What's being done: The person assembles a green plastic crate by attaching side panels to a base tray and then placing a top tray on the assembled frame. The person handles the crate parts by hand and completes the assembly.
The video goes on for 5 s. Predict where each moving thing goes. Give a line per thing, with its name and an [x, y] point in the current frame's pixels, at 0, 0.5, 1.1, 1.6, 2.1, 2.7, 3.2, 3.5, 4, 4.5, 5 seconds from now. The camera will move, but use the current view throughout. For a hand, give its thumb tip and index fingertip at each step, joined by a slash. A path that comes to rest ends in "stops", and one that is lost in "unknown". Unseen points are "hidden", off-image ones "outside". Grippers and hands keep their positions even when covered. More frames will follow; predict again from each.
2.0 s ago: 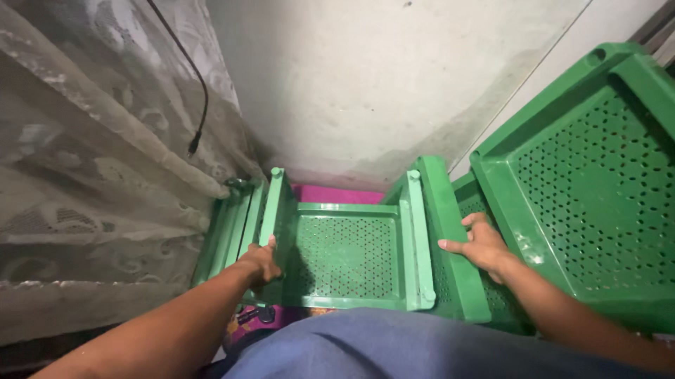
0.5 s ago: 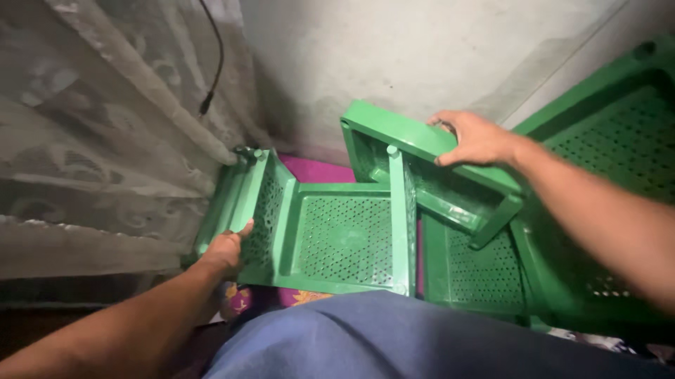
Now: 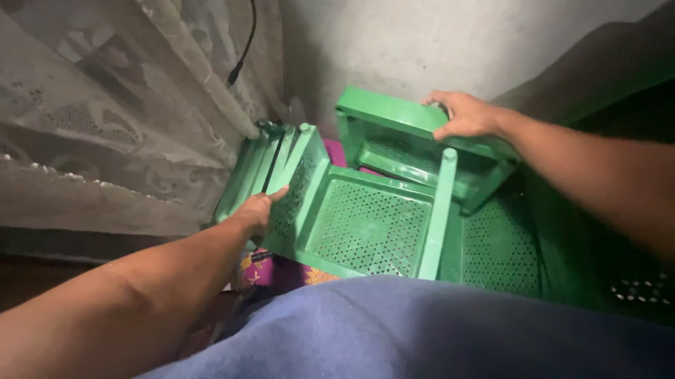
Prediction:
green perforated plastic tray: [422, 147] [389, 120] [380, 112] [383, 118] [396, 125] [398, 114] stops
green base tray with two side panels: [367, 224] [378, 218] [375, 212] [378, 219] [386, 224] [383, 219] [391, 220] [389, 212] [392, 206] [392, 205] [383, 197]
left hand: [264, 228]/[287, 183] [300, 247]/[312, 195] [301, 247]/[309, 191] [303, 245]/[311, 195] [310, 247]/[321, 197] [308, 250]/[318, 196] [314, 244]/[325, 185] [309, 245]/[313, 186] [316, 237]/[318, 185] [315, 239]/[320, 179] [319, 229]/[322, 173]
right hand: [437, 138]/[423, 107] [412, 114]/[399, 83] [416, 103]/[413, 80] [429, 115]/[428, 85] [450, 116]/[445, 89] [464, 130]/[494, 103] [474, 226]/[487, 214] [464, 188]/[478, 187] [462, 184]/[469, 176] [468, 230]/[499, 199] [462, 225]/[491, 187]

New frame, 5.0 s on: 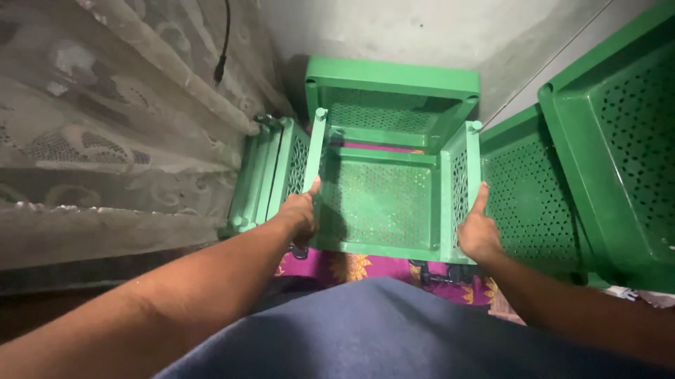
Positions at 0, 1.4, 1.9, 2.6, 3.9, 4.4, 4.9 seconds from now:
green perforated plastic tray: [390, 105] [395, 117] [445, 83] [496, 247] [569, 339] [469, 272] [434, 184]
green base tray with two side panels: [382, 202] [387, 235] stops
left hand: [313, 238]/[313, 176] [311, 256]/[294, 219] [300, 150]/[232, 80] [332, 118]/[300, 132] [318, 216]/[293, 176] [331, 199]/[330, 191] [326, 145]/[324, 121]
right hand: [464, 227]/[494, 186] [457, 107]/[462, 63] [525, 63]/outside [576, 208]/[563, 178] [609, 281]/[623, 234] [541, 245]/[538, 217] [514, 182]/[527, 158]

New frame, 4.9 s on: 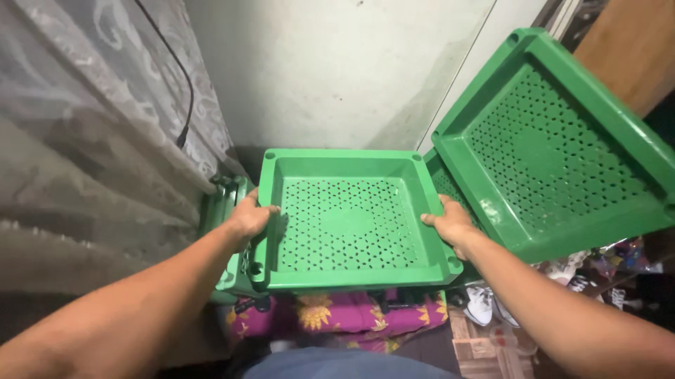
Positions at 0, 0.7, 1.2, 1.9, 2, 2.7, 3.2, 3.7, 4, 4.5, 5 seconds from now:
green perforated plastic tray: [348, 219] [340, 207] [343, 206] [343, 209] [338, 209] [343, 209] [343, 215] [344, 217] [343, 217] [346, 203] [339, 199]
left hand: [276, 210]/[274, 193] [277, 198]/[268, 174] [278, 200]/[263, 177] [278, 205]/[264, 185] [276, 203]/[263, 184] [280, 201]/[266, 180] [279, 206]/[267, 179] [283, 210]/[271, 188] [285, 205]/[269, 179] [280, 229]/[255, 200] [278, 237]/[252, 217]
right hand: [423, 217]/[429, 199] [406, 199]/[411, 183] [406, 205]/[413, 187] [404, 205]/[414, 195] [403, 205]/[410, 193] [408, 212]/[422, 205] [406, 217]/[423, 206] [408, 220]/[426, 209] [406, 222]/[422, 211] [407, 220]/[421, 210] [399, 226]/[414, 209]

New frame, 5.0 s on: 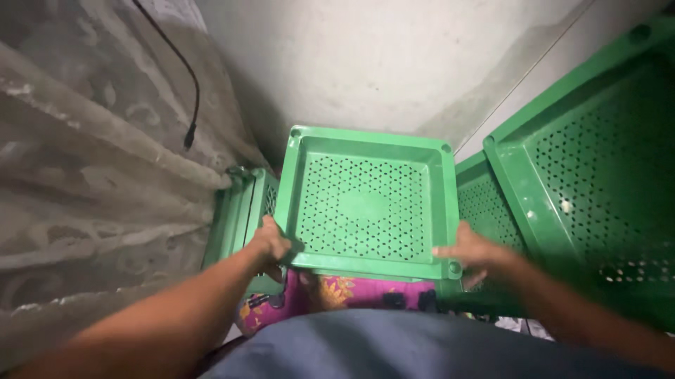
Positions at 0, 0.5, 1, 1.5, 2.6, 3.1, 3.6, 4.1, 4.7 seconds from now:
green perforated plastic tray: [365, 204] [363, 192] [379, 193] [383, 200] [367, 205] [362, 206] [371, 199] [363, 183] [350, 184]
light green lattice side panel: [264, 205] [264, 205] [264, 205] [264, 205] [264, 205] [264, 205] [262, 228] [249, 210] [190, 256]
left hand: [294, 241]/[268, 216] [297, 233]/[272, 214] [304, 238]/[278, 216] [305, 256]/[276, 212] [287, 208]/[280, 179] [250, 229]/[226, 217] [260, 275]/[251, 264] [248, 256]/[250, 245] [202, 145]/[202, 138]
right hand: [433, 246]/[453, 222] [438, 238]/[447, 225] [458, 221]/[465, 223] [456, 179]/[460, 185] [449, 219]/[459, 217] [441, 230]/[453, 226] [453, 224]/[459, 224] [437, 233]/[446, 234] [389, 280]/[390, 278]

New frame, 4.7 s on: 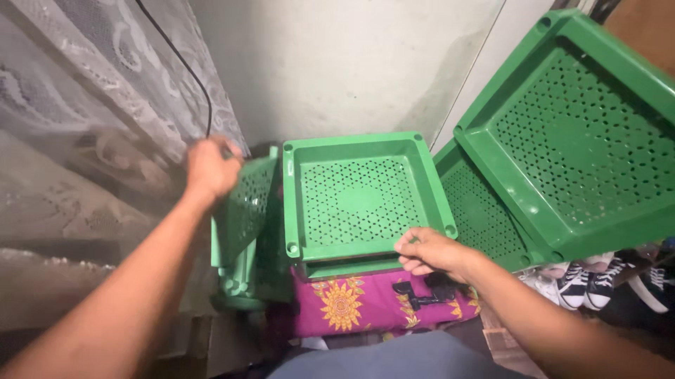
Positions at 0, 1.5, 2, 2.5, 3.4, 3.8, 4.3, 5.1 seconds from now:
light green lattice side panel: [245, 208] [476, 204] [409, 253] [374, 272] [326, 230] [327, 212] [330, 205] [256, 194]
left hand: [235, 153]/[234, 148] [256, 306]/[261, 266] [231, 319]/[241, 276] outside/[326, 355] [344, 275]/[332, 257] [342, 270]/[318, 260] [326, 277]/[302, 266] [311, 288]/[292, 276]
right hand: [398, 247]/[399, 248] [520, 193]/[505, 180] [453, 237]/[449, 228] [420, 225]/[404, 215] [331, 185]/[328, 186] [306, 198]/[322, 139] [320, 197]/[340, 150] [292, 205]/[304, 154]

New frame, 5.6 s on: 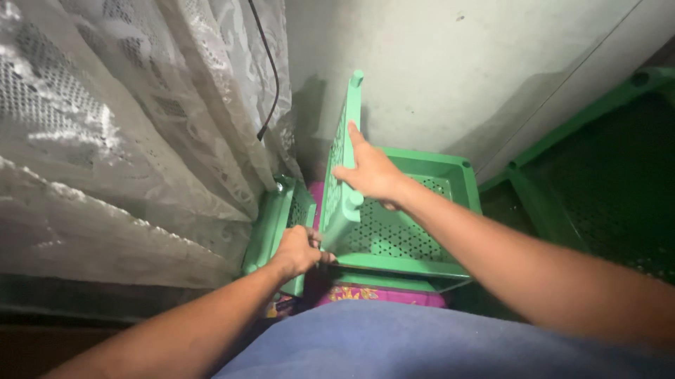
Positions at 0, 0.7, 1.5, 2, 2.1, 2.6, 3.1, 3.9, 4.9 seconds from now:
light green lattice side panel: [342, 168] [346, 166] [339, 171] [339, 181] [337, 181] [331, 182] [332, 165] [330, 195] [330, 195]
left hand: [331, 259]/[316, 246] [342, 256]/[333, 246] [343, 201]/[333, 186] [351, 199]/[331, 172] [348, 192]/[332, 167] [344, 200]/[341, 184] [357, 183]/[323, 120] [359, 167]/[321, 118] [336, 185]/[298, 144]
right hand: [338, 171]/[357, 120] [343, 166]/[361, 118] [318, 173]/[346, 126] [297, 83]/[304, 62] [293, 97]/[302, 74] [295, 113]/[296, 93] [442, 184]/[448, 161] [474, 304]/[463, 263] [471, 308]/[461, 286]

